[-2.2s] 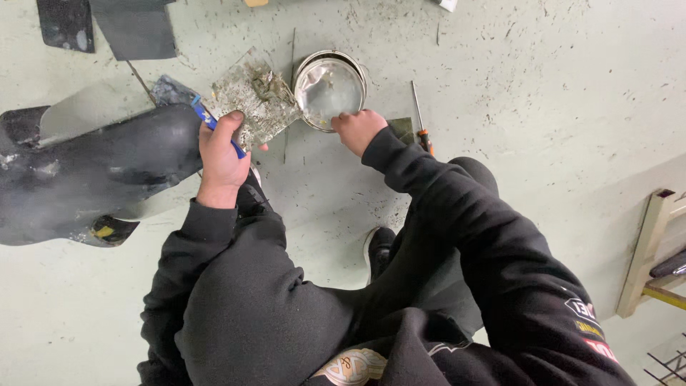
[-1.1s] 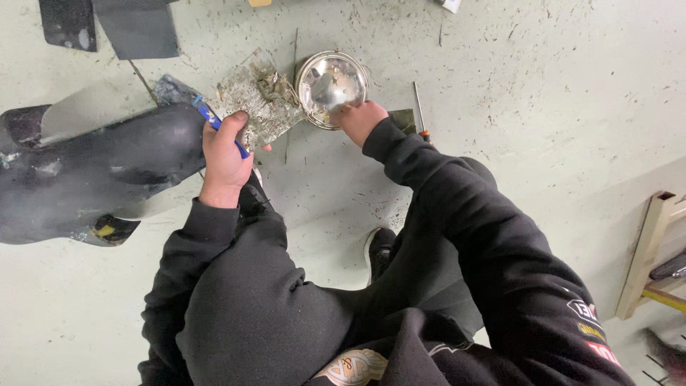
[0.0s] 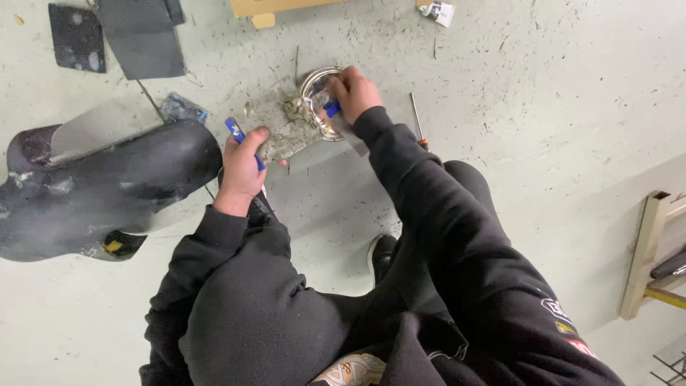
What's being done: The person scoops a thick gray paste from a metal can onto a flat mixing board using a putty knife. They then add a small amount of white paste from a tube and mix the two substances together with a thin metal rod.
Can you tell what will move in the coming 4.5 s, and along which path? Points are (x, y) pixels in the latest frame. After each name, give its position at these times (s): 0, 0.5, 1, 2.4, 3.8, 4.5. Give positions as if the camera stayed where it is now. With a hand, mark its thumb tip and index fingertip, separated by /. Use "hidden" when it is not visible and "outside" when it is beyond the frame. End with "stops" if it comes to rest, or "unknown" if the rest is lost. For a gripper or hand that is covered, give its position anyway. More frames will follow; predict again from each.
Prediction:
wide blue-handled spreader with gray paste: (275, 127) (277, 129) (291, 120) (304, 119) stops
smaller blue-handled putty knife: (349, 127) (353, 108) stops
small white, black and yellow tube: (438, 13) (438, 13) (438, 13) (440, 14) (343, 158) (349, 148)
left hand: (268, 131)/(256, 151) (265, 131)/(277, 143) (282, 127)/(285, 125) (249, 123)/(236, 120) (326, 169)/(320, 169) (322, 162)/(322, 151)
right hand: (333, 79)/(342, 87) (346, 81)/(352, 79) (371, 83)/(374, 80) (435, 1)/(427, 19) (341, 146)/(316, 153) (349, 136)/(325, 139)

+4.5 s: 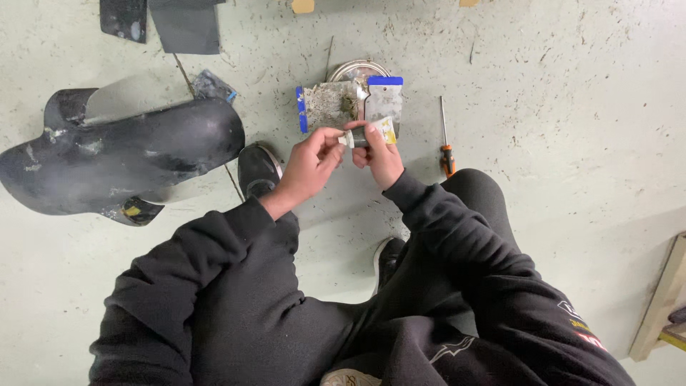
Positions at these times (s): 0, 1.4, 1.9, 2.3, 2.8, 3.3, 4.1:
small white, black and yellow tube: (370, 134) (371, 99) stops
small white tube cap: (342, 140) hidden (337, 157) (332, 158) (331, 158) (333, 160) (335, 163)
left hand: (341, 147)/(342, 136) (335, 148)/(340, 155) (336, 154)/(328, 150) (336, 162)/(332, 157) (335, 165)/(335, 159) stops
right hand: (371, 125)/(346, 125) (375, 91)/(372, 106) (373, 89)/(370, 106) (373, 88)/(372, 107) (372, 87)/(372, 107) (371, 85)/(370, 106) (376, 89)/(374, 107)

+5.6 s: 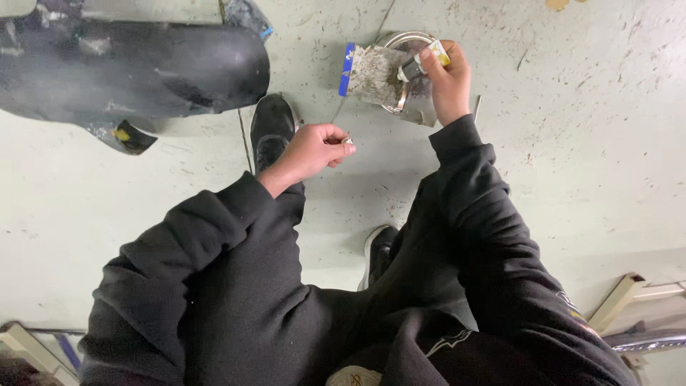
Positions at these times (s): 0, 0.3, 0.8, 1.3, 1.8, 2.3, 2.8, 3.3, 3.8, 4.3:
small white, black and yellow tube: (423, 62) (425, 63) (425, 60) (429, 72) (419, 69) (417, 70) (418, 68) (416, 70) (444, 67) (453, 82)
small white tube cap: (347, 140) (341, 138) (342, 142) (345, 145) (344, 147) (343, 147) (341, 148) (343, 147) (347, 141) (381, 126)
left hand: (354, 147)/(348, 148) (349, 145)/(343, 145) (350, 149)/(345, 147) (353, 152)/(346, 150) (351, 154)/(343, 152) (350, 154)/(344, 154) (349, 155)/(342, 154) (350, 155)/(343, 155) (354, 149)/(352, 144) (381, 134)/(393, 121)
right hand: (424, 50)/(429, 55) (423, 53)/(429, 55) (437, 35)/(440, 47) (501, 22)/(459, 57) (482, 15)/(446, 51) (479, 16)/(447, 54) (484, 14)/(451, 51) (482, 15)/(450, 54) (517, 30)/(477, 61) (518, 35)/(475, 62)

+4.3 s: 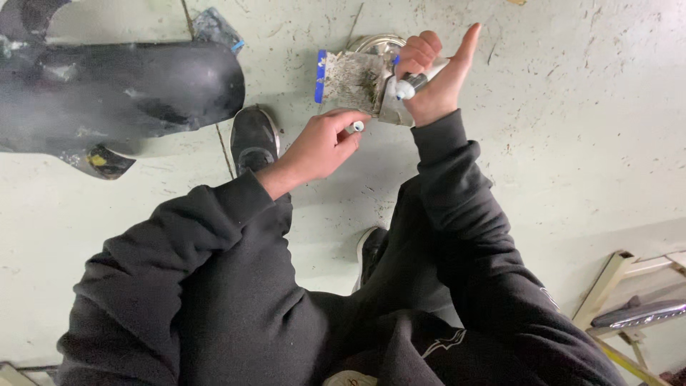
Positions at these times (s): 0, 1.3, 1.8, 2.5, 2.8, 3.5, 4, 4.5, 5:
small white, black and yellow tube: (422, 78) (419, 94) (395, 115) (288, 149) (281, 152) (272, 171) (301, 178) stops
small white tube cap: (357, 127) (355, 112) (359, 124) (251, 135) (245, 136) (262, 159) (296, 161) (302, 162) (304, 160)
thin metal rod: (347, 48) (347, 48) (347, 48) (347, 48) (311, 115) (463, 70) (472, 140) (472, 129) (474, 113)
left hand: (358, 135)/(369, 121) (385, 135)/(363, 121) (399, 134)/(369, 123) (300, 151)/(262, 139) (292, 152)/(257, 138) (299, 174)/(266, 151) (331, 185)/(300, 163) (335, 187)/(307, 164) (335, 182)/(310, 161)
right hand: (479, 27)/(442, 56) (478, 43)/(442, 79) (409, 64)/(398, 96) (305, 122)/(317, 124) (299, 133)/(309, 143) (353, 148)/(345, 144) (358, 166)/(349, 168) (342, 168)/(337, 167) (341, 163)/(344, 166)

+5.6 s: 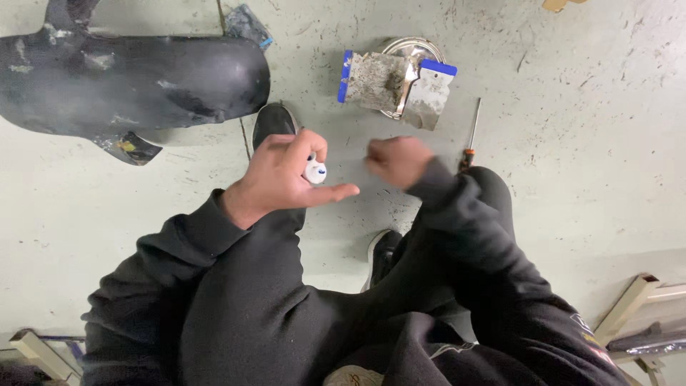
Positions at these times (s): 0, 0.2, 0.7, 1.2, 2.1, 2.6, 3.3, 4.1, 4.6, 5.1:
small white, black and yellow tube: (315, 172) (330, 159) (355, 158) (415, 103) (411, 71) (408, 69) (417, 61) (429, 65) (422, 118) (415, 131)
small white tube cap: (325, 144) (324, 139) (346, 143) (368, 148) hidden hidden (323, 145) (329, 140) (379, 136) (378, 139)
thin metal rod: (357, 148) (339, 152) (327, 140) stops
left hand: (355, 186)/(319, 159) (357, 164)/(327, 142) (372, 162)/(359, 142) (377, 191)/(357, 141) (340, 163)/(333, 162) (340, 163)/(334, 162) (339, 150)/(339, 145) (350, 152)/(337, 136) (378, 148)/(373, 135) (368, 141)/(369, 140)
right hand: (366, 158)/(376, 161) (352, 170)/(357, 172) (345, 145)/(334, 154) (420, 86)/(400, 85) (458, 28)/(438, 63) (455, 26)/(434, 60) (466, 25)/(446, 53) (483, 26)/(459, 56) (472, 56)/(440, 101) (444, 78)/(420, 116)

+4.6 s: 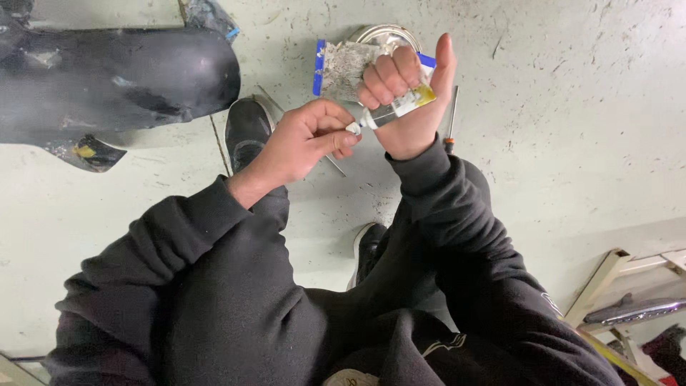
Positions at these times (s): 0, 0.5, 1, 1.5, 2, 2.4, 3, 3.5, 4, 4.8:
wide blue-handled spreader with gray paste: (345, 70) (345, 70) (345, 70) (345, 70) (345, 70) (345, 70) (345, 70) (344, 67) (337, 62) (208, 89)
small white, black and yellow tube: (397, 107) (385, 119) (336, 125) (346, 138) (354, 129) (356, 127) (395, 117) (453, 75) (442, 85) (442, 85)
small white tube cap: (353, 129) (349, 130) (308, 114) (322, 131) (329, 121) (329, 122) (371, 114) (451, 60) (455, 66) (455, 66)
left hand: (356, 140)/(349, 127) (345, 133)/(347, 132) (298, 104)/(295, 120) (316, 119)/(303, 135) (318, 109)/(319, 111) (316, 127)/(325, 111) (353, 112)/(356, 108) (323, 58)/(317, 72) (317, 60)/(317, 67) (169, 78)/(183, 99)
right hand: (447, 40)/(416, 89) (419, 64)/(397, 106) (354, 101)/(321, 109) (327, 146)/(329, 124) (336, 137)/(340, 121) (338, 135)/(341, 122) (367, 125)/(366, 121) (448, 73)/(447, 73) (340, 172)/(345, 169) (311, 150)/(322, 142)

